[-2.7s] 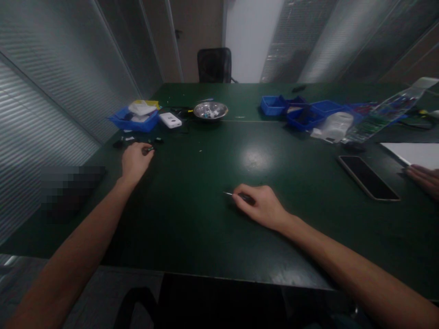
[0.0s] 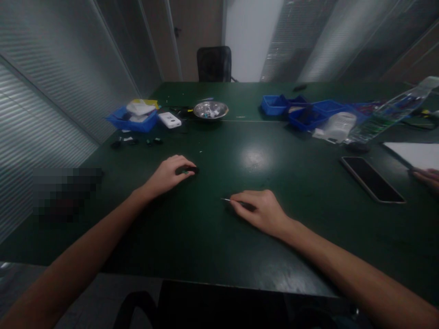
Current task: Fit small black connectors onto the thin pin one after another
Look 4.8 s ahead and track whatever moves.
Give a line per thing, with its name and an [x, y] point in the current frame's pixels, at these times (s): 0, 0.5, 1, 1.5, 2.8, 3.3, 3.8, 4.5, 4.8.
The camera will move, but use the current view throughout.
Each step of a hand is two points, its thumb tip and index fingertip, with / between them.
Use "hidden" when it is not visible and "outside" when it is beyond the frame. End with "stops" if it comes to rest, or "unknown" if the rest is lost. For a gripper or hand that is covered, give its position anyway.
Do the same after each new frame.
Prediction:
small black connector housing: [192, 169] [147, 150] stops
left hand: [192, 174]/[196, 169] [153, 154]/[151, 148] [147, 151]/[141, 151] [136, 142]/[139, 144] [140, 146]/[141, 141] [149, 148]/[151, 145] stops

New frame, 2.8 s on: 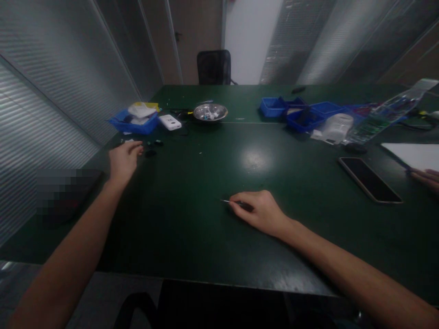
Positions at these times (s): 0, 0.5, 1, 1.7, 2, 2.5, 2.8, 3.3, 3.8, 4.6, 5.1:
small black connector housing: [151, 154] [151, 154] [151, 154] [151, 154] [151, 154] [151, 154] [151, 154] [151, 154] [151, 154] [146, 154] [166, 154]
tiny green circuit board: hidden hidden hidden hidden hidden hidden hidden hidden hidden [149, 152] [168, 152]
left hand: [141, 148]/[143, 143] [150, 149]/[152, 147] [152, 152]/[152, 149] [150, 153]/[151, 148] [150, 153]/[152, 149] [151, 153]/[153, 149] [151, 153]/[153, 151] [151, 153]/[153, 151] [151, 153]/[153, 150] [151, 156]/[146, 153] [169, 158]/[167, 155]

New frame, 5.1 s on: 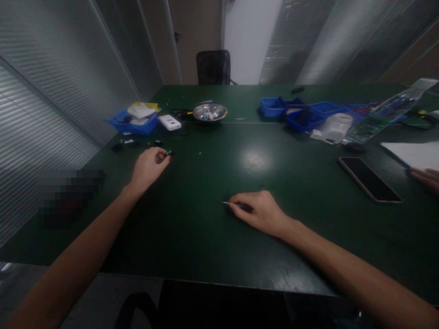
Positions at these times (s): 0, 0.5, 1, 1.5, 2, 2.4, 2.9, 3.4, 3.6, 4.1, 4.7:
thin metal pin tool with dark handle: [237, 205] [237, 204] [236, 204] [239, 206] [239, 207] [236, 208] [235, 207] [234, 208] [239, 194] stops
small black connector housing: [166, 154] [207, 184] [217, 202] [217, 203] [218, 204] [218, 204] [217, 204] [217, 205] [218, 207] [225, 235] [186, 168]
tiny green circuit board: [168, 153] [209, 182] [220, 201] [219, 203] [221, 203] [221, 203] [218, 201] [224, 228] [224, 228] hidden hidden
left hand: [169, 159]/[166, 156] [205, 189]/[207, 183] [215, 207]/[216, 203] [215, 208]/[216, 205] [217, 209]/[217, 205] [217, 209]/[218, 205] [217, 210]/[217, 205] [216, 210]/[217, 206] [216, 213]/[219, 208] [218, 236]/[230, 233] [184, 173]/[189, 165]
right hand: [233, 207]/[229, 205] [233, 206]/[229, 205] [233, 205]/[229, 205] [238, 206]/[234, 206] [236, 207]/[232, 207] [233, 207]/[229, 207] [233, 206]/[228, 206] [231, 207]/[227, 207] [237, 197]/[233, 198] stops

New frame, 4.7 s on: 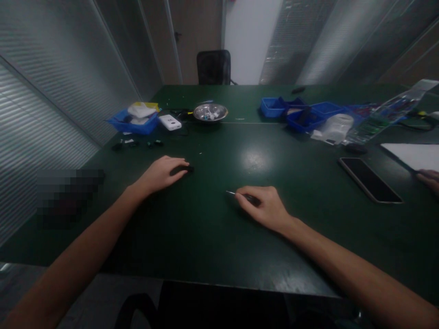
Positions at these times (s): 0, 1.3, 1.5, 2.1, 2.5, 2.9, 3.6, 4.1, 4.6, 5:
small black connector housing: [187, 168] [142, 153] stops
left hand: [184, 174]/[189, 166] [134, 157]/[135, 155] [134, 156]/[133, 156] [135, 151]/[135, 147] [135, 150]/[134, 145] [138, 150]/[136, 146] [143, 153]/[140, 149] [143, 153]/[138, 149] [139, 152]/[136, 149] [141, 153]/[140, 152]

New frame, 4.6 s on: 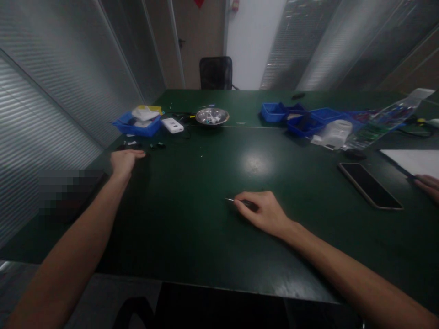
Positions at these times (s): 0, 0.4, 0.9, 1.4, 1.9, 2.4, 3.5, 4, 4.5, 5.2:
small black connector housing: [146, 155] [146, 155] [146, 155] [146, 155] [145, 155] [144, 155] [218, 199] [221, 203] stops
left hand: [142, 154]/[139, 151] [144, 155]/[144, 154] [146, 162]/[145, 156] [144, 156]/[146, 155] [144, 156]/[143, 154] [146, 156]/[147, 154] [218, 203]/[222, 202] [220, 210]/[223, 205] stops

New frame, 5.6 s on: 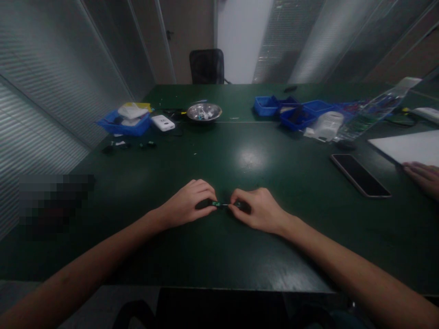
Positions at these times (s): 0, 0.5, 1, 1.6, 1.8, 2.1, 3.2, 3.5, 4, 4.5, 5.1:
small black connector housing: [215, 204] [215, 204] [215, 204] [215, 205] [213, 206] [209, 208] [183, 175] [168, 165] [145, 156] [121, 154] [118, 156]
tiny green circuit board: [216, 203] [215, 203] [213, 203] [206, 204] [205, 204] [202, 203] hidden hidden hidden hidden hidden
left hand: [214, 210]/[218, 205] [215, 210]/[218, 205] [216, 210]/[219, 205] [217, 211]/[219, 205] [214, 213]/[219, 208] [205, 211]/[214, 208] [180, 178]/[185, 174] [167, 169]/[169, 164] [144, 160]/[144, 154] [122, 159]/[118, 155] [115, 161]/[107, 167]

